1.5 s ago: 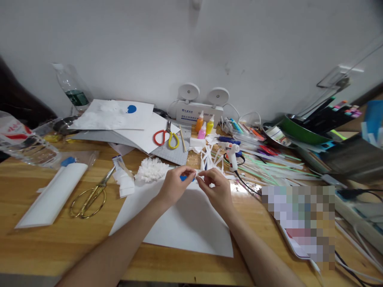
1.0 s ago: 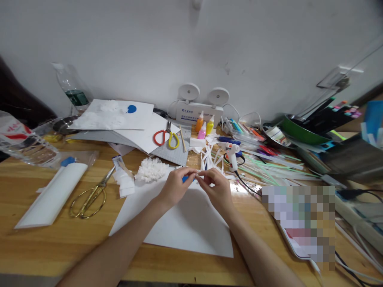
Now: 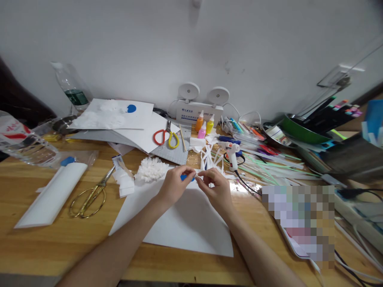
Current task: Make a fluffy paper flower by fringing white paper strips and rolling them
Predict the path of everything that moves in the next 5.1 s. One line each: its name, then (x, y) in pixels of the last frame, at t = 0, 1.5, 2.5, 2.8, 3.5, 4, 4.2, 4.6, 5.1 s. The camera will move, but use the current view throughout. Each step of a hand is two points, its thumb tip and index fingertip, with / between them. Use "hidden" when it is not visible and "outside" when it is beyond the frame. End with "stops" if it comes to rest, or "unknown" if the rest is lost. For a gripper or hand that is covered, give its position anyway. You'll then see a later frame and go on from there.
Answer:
white paper strip: (197, 174) (201, 174) (200, 175) (199, 174) (200, 173) (200, 173) (199, 174) (201, 176) (202, 182)
left hand: (195, 173)/(196, 174) (200, 176)/(201, 177) (199, 177)/(203, 180) (198, 173)/(200, 175) (198, 174)/(199, 175) (198, 174)/(200, 176) (198, 174)/(201, 176) (200, 177)/(201, 176) (201, 184)/(202, 184)
right hand: (199, 178)/(198, 178) (200, 179)/(199, 174) (201, 178)/(199, 177) (201, 178)/(199, 174) (202, 175)/(198, 175) (202, 176)/(199, 175) (202, 176)/(199, 177) (203, 178)/(202, 179) (204, 185)/(204, 185)

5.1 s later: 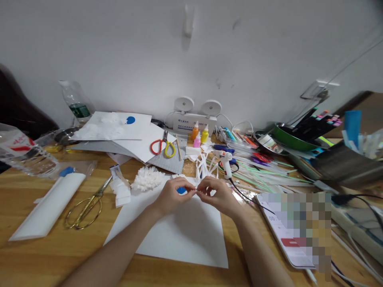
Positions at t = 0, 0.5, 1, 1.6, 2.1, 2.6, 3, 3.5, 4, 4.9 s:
white paper strip: (196, 191) (195, 191) (191, 186) (182, 173) (186, 175) stops
white hot glue gun: (225, 159) (224, 159) (241, 152) (236, 170) (223, 183) (222, 183) (222, 182) (224, 182) (225, 182) (230, 173)
left hand: (195, 192)/(196, 192) (193, 193)/(194, 194) (191, 188)/(191, 189) (181, 173)/(181, 173) (185, 175)/(185, 174) stops
right hand: (198, 193)/(198, 193) (225, 168)/(231, 165) (232, 157)/(233, 159) (225, 179)/(223, 182) (213, 192)/(213, 201) (213, 194)/(214, 203) (213, 195)/(215, 202) (215, 195)/(218, 202) (216, 195)/(218, 203) (220, 182)/(223, 188)

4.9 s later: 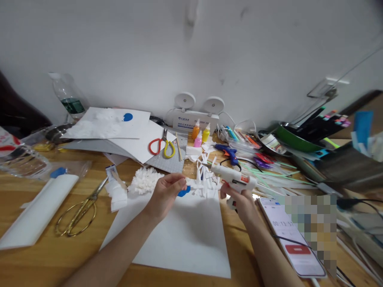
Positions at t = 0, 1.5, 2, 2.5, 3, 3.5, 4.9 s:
white paper strip: (186, 181) (189, 199) (164, 219) (177, 182) (182, 181) stops
white hot glue gun: (235, 178) (232, 160) stops
left hand: (185, 180)/(185, 179) (191, 201)/(191, 199) (164, 223)/(164, 222) (174, 187)/(175, 188) (179, 185)/(178, 186) (181, 184)/(178, 185) (180, 181)/(178, 182)

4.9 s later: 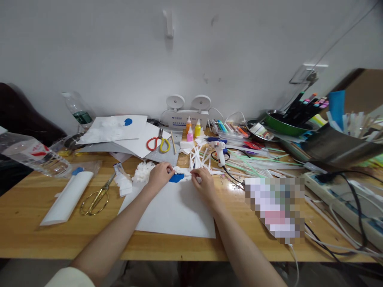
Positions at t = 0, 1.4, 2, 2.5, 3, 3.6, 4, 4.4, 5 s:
white paper strip: hidden hidden (197, 175) (199, 177) (196, 199) (178, 179) (179, 175) (180, 177) (181, 179)
left hand: (174, 171)/(173, 172) (175, 171)/(173, 172) (182, 176)/(184, 178) (185, 183)/(186, 185) (191, 201)/(198, 198) (178, 180)/(179, 187) (178, 178)/(179, 185) (179, 180)/(181, 184) (179, 182)/(181, 185)
right hand: (195, 175)/(191, 175) (203, 172)/(199, 171) (199, 173)/(201, 175) (200, 175)/(201, 177) (197, 198)/(198, 202) (179, 179)/(179, 181) (181, 174)/(181, 177) (182, 179)/(182, 182) (183, 182)/(184, 184)

